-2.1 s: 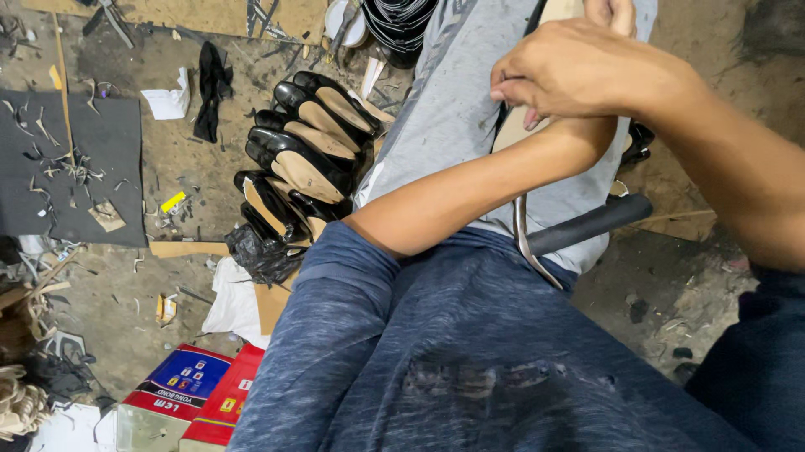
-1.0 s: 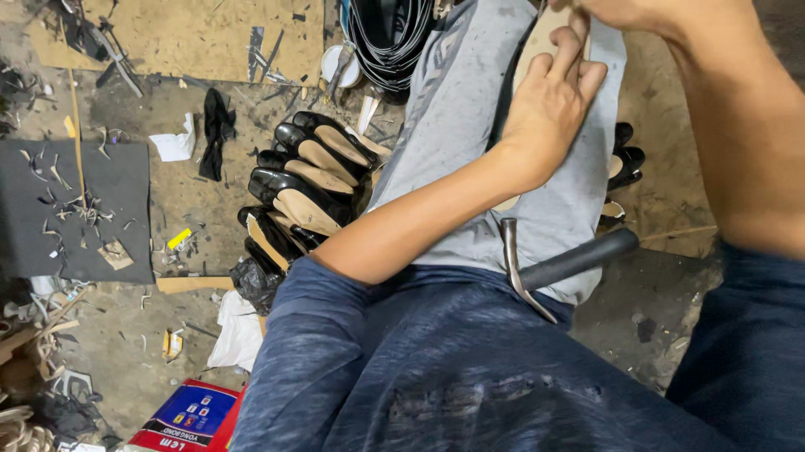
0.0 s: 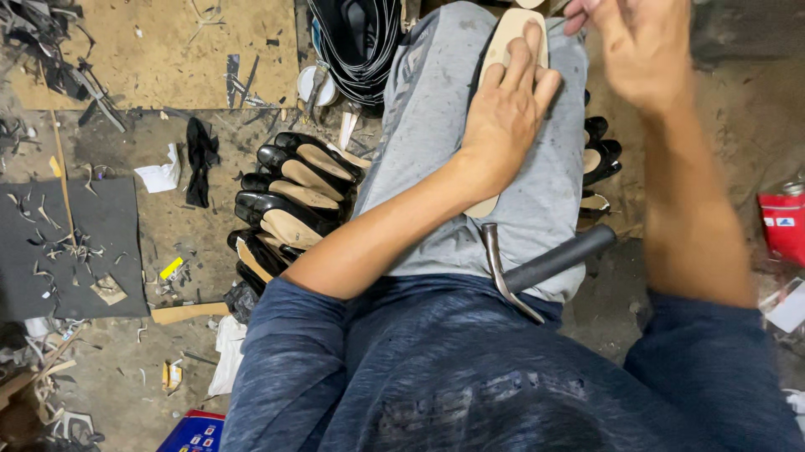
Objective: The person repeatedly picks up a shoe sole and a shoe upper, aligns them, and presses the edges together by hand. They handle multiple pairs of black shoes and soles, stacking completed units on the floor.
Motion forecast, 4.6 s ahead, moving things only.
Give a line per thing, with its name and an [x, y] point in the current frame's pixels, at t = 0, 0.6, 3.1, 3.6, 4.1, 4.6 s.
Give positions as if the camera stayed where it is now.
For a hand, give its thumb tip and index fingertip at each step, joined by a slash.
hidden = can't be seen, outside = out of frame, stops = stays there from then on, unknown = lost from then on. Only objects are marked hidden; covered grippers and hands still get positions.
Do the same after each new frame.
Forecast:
beige shoe sole: [506, 107] [489, 135] [554, 120] stops
glossy black shoe: [478, 88] hidden hidden hidden [450, 68] [472, 76]
small metal scissors: hidden hidden [577, 163] [508, 160] [520, 131] [517, 123]
right hand: [598, 6]/[576, 22] [523, 167]/[520, 168] [553, 147]/[558, 136] [484, 146]/[479, 135] [492, 117]/[525, 69] [485, 105]/[522, 56]

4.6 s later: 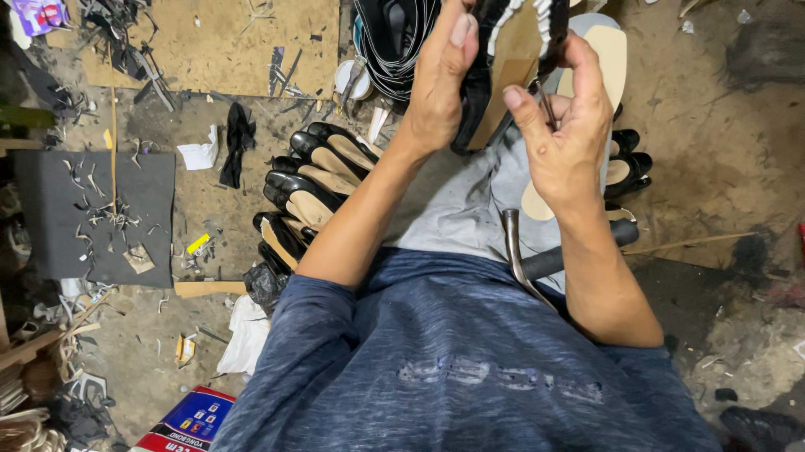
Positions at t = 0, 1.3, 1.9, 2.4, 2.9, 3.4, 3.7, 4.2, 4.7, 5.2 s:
beige shoe sole: [585, 107] [585, 107] [585, 107] [585, 107] [585, 107] [585, 107] [585, 107] [579, 113] [574, 119] [509, 106]
glossy black shoe: [506, 60] [298, 249] hidden hidden hidden hidden hidden hidden hidden hidden
glossy black shoe: hidden hidden hidden [581, 120] [574, 122] [579, 122] [643, 111] [590, 99] [478, 60] [467, 60]
small metal scissors: [547, 109] [615, 122] [611, 131] [647, 151] hidden hidden hidden hidden [601, 127] hidden
left hand: [469, 30]/outside [303, 223]/[275, 240] [365, 118]/[351, 94] [514, 97]/[512, 92] [508, 93]/[507, 87] [512, 93]/[510, 88] [505, 91]/[503, 85] [573, 80]/[588, 6] [499, 56]/outside [458, 3]/outside
right hand: [516, 89]/[557, 43] [593, 108]/[596, 95] [596, 110]/[598, 101] [633, 147]/[636, 136] [558, 131]/[572, 142] [564, 133]/[563, 148] [638, 144]/[638, 149] [574, 169]/[557, 151] [564, 120]/[590, 107] [532, 120]/[523, 127]

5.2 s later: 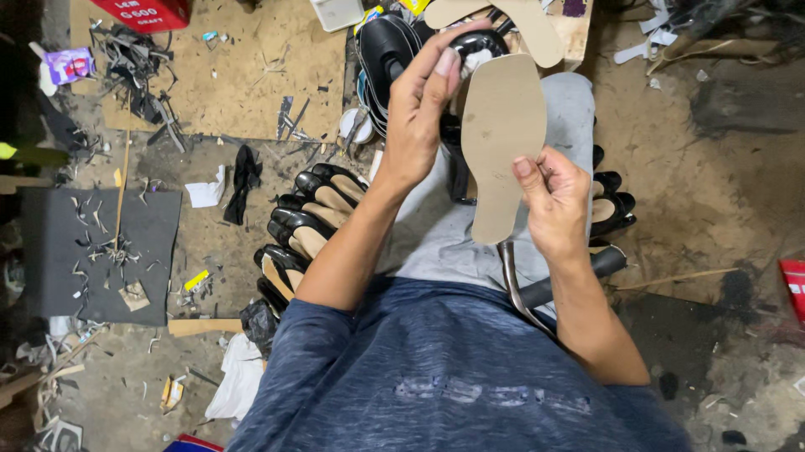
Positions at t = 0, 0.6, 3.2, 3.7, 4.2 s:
beige shoe sole: [501, 144] [492, 147] [430, 105] stops
glossy black shoe: [463, 107] [459, 111] [413, 123] stops
left hand: [454, 62]/[477, 31] [496, 86]/[491, 46] unknown
right hand: [521, 159]/[513, 166] [508, 161]/[502, 169] [449, 182]/[463, 159] [450, 182]/[463, 161] [453, 184]/[465, 167]

